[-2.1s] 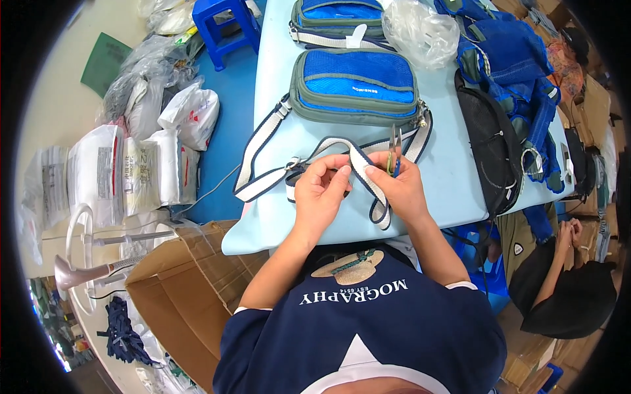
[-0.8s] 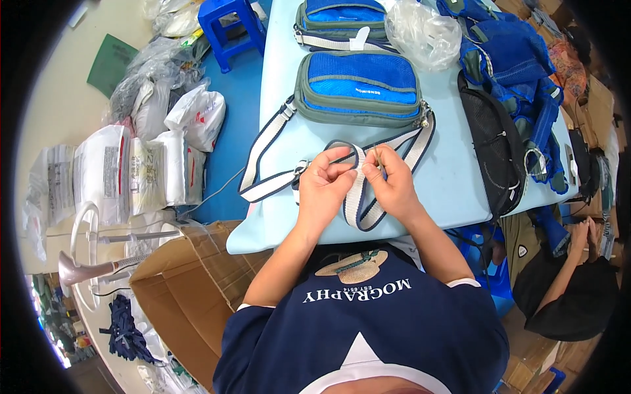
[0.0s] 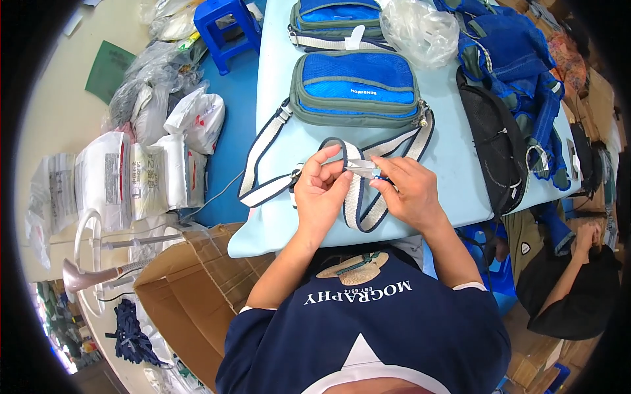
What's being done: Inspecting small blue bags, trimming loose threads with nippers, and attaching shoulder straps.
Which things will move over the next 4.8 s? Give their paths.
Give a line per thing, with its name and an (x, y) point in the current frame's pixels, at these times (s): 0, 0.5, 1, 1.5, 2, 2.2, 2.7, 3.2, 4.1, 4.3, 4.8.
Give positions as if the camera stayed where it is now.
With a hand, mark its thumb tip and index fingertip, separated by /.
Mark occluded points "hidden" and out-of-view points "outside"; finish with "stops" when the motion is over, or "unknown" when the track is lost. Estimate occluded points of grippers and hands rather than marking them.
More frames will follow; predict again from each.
white and navy shoulder strap: (350, 167) (350, 169) (354, 171) (332, 179) (341, 185) (340, 184) (344, 184) (341, 182) (330, 185) stops
blue and yellow thread nippers: (369, 169) (367, 169) (383, 170) (449, 128) (442, 143) (438, 152) (432, 157) (436, 155) (445, 150) (432, 168) (418, 175)
left hand: (351, 175)/(338, 146) (349, 174)/(335, 147) (352, 171)/(340, 146) (282, 161)/(271, 146) (406, 160)/(403, 155) (407, 168)/(403, 158) (410, 170)/(409, 170) (403, 170)/(396, 173) (388, 172)/(401, 171) (390, 173)/(404, 171) (396, 173)/(407, 168)
right hand: (378, 183)/(377, 159) (375, 180)/(375, 161) (367, 176)/(369, 161) (433, 133)/(439, 133) (421, 150)/(422, 149) (419, 159)/(419, 155) (412, 163)/(413, 161) (415, 160)/(417, 159) (426, 155)/(420, 151) (419, 164)/(416, 161) (415, 176)/(420, 172)

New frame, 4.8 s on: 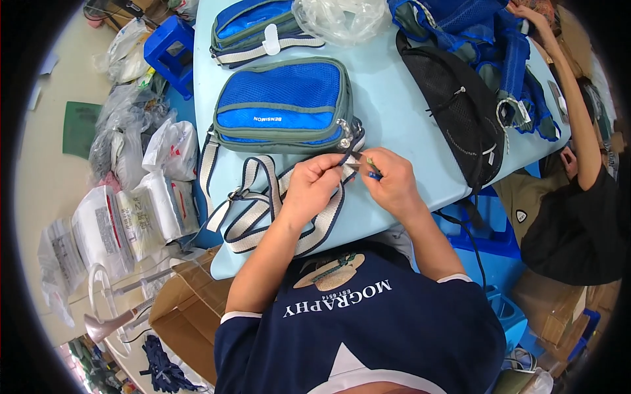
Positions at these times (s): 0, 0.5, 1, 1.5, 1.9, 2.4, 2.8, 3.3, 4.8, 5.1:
blue and grey zip bag: (282, 104) (284, 105) (283, 105) (283, 105) (282, 105) (280, 106) (279, 107) (279, 107) (304, 85) (291, 93)
white and navy shoulder strap: (276, 199) (278, 198) (276, 198) (276, 197) (277, 198) (278, 199) (295, 202) (284, 202) (245, 245) (246, 263)
blue and yellow thread nippers: (367, 166) (371, 161) (383, 140) (391, 144) (391, 146) (387, 145) (398, 136) (403, 140) (377, 26) (402, 110)
left hand: (342, 171)/(353, 161) (343, 171)/(354, 162) (337, 169)/(353, 160) (342, 168)/(353, 161) (352, 165)/(355, 161) (355, 165)/(355, 162) (369, 200)/(382, 176) (326, 228)/(331, 213) (228, 285)/(217, 280) (228, 302)/(216, 292)
right hand: (365, 168)/(368, 163) (363, 165)/(369, 161) (370, 150)/(367, 146) (367, 155)/(369, 141) (364, 159)/(368, 143) (364, 159)/(368, 143) (385, 140)/(372, 145) (389, 146)/(383, 151) (368, 26)/(384, 20) (404, 110)/(420, 98)

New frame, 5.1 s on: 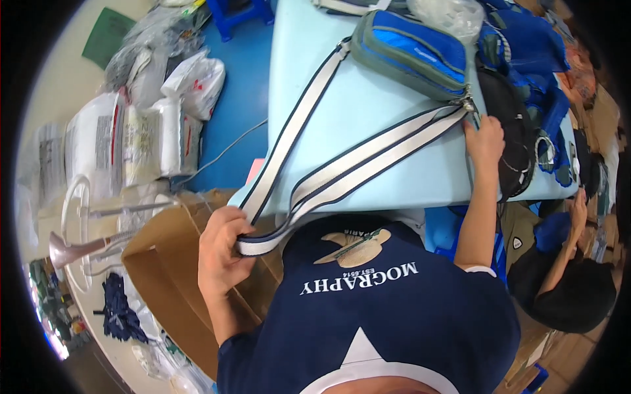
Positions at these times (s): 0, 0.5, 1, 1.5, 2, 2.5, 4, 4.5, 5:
blue and grey zip bag: (410, 56) (410, 56) (405, 75) (398, 82) (400, 85) (403, 88) outside outside outside
white and navy shoulder strap: (296, 204) (329, 205) (376, 168) (346, 156) (367, 173) (380, 184) (343, 105) (378, 110) (349, 176)
blue and yellow thread nippers: (474, 116) (480, 132) stops
left hand: (253, 246)/(250, 229) (316, 230)/(323, 193) (285, 156)/(288, 123) (340, 169)/(345, 125) (346, 200)/(354, 170) (348, 169)/(364, 142) (306, 159)/(313, 113) (396, 130)/(386, 74) (361, 207)/(353, 185)
right hand: (472, 118)/(487, 114) (363, 200)/(366, 196) (512, 223)/(515, 216) (347, 175)/(345, 149) (365, 192)/(376, 187) (410, 237)/(417, 227) unknown

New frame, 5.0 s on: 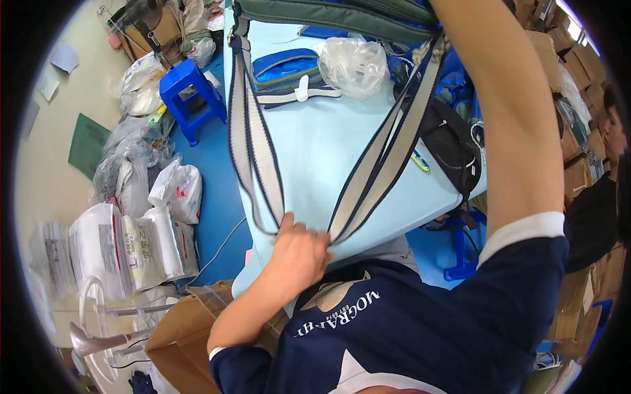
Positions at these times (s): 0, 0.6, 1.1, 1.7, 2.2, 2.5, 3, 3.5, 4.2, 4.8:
blue and grey zip bag: (309, 78) (322, 110) (322, 117) stops
white and navy shoulder strap: (315, 236) (307, 261) (322, 253) (331, 254) (312, 256) (318, 258) (305, 249) (313, 241) (319, 235) (340, 226)
blue and yellow thread nippers: (419, 160) (413, 152) (407, 147) (413, 154) stops
left hand: (334, 257)/(320, 242) (305, 269)/(299, 259) (355, 200)/(340, 184) (376, 196)/(369, 180) (282, 249)/(285, 236) (292, 255)/(296, 244) (265, 247)/(256, 259) (267, 251)/(265, 255) (264, 218)/(271, 211) (290, 235)/(284, 226)

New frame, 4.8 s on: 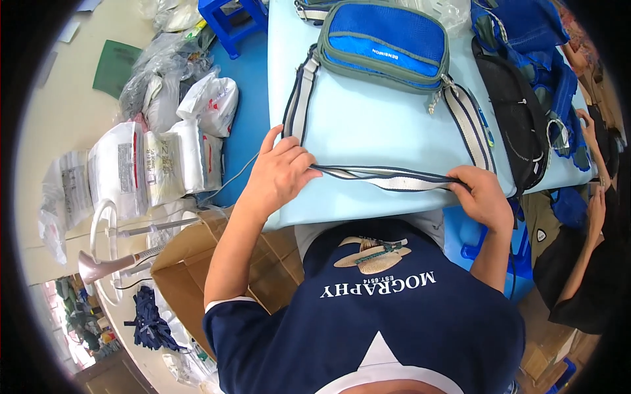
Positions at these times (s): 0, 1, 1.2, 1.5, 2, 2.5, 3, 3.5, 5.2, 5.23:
white and navy shoulder strap: (380, 177) (346, 203) (355, 211) (361, 218) (384, 177) (356, 122) (368, 107) (370, 101) (384, 119) (384, 119)
left hand: (319, 176)/(315, 164) (353, 209)/(358, 198) (361, 219)/(367, 208) (371, 230)/(374, 221) (350, 201)/(347, 190) (356, 165)/(351, 144) (371, 173)/(380, 163) (416, 150)/(427, 129) (386, 134)/(382, 116) (387, 134)/(383, 116)
right hand: (456, 186)/(454, 178) (430, 137)/(420, 127) (436, 115)/(427, 106) (452, 107)/(456, 96) (450, 165)/(453, 164) (329, 97)/(332, 88) (409, 124)/(411, 111) (422, 94)/(417, 85) (412, 118)/(409, 115) (411, 118)/(408, 114)

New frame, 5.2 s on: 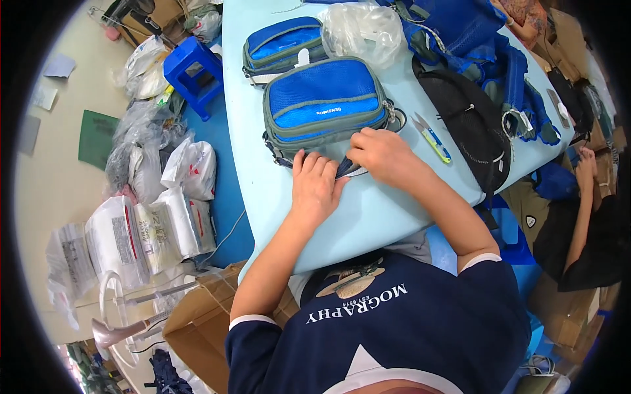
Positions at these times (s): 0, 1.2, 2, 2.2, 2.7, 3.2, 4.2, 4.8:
blue and grey zip bag: (324, 104) (324, 112) (314, 98) (312, 100) (315, 99) (315, 98) (312, 98) (315, 93)
white and navy shoulder strap: (340, 166) (348, 166) (341, 132) (332, 132) (348, 129) (344, 130) (343, 127) (349, 123)
left hand: (346, 179)/(338, 164) (356, 174)/(342, 166) (346, 136)/(330, 136) (345, 136)/(329, 134) (343, 137)/(328, 124) (344, 136)/(329, 131) (344, 133)/(328, 127) (345, 129)/(330, 127)
right hand: (364, 159)/(360, 157) (362, 175)/(361, 157) (359, 127)/(353, 107) (375, 132)/(360, 106) unknown

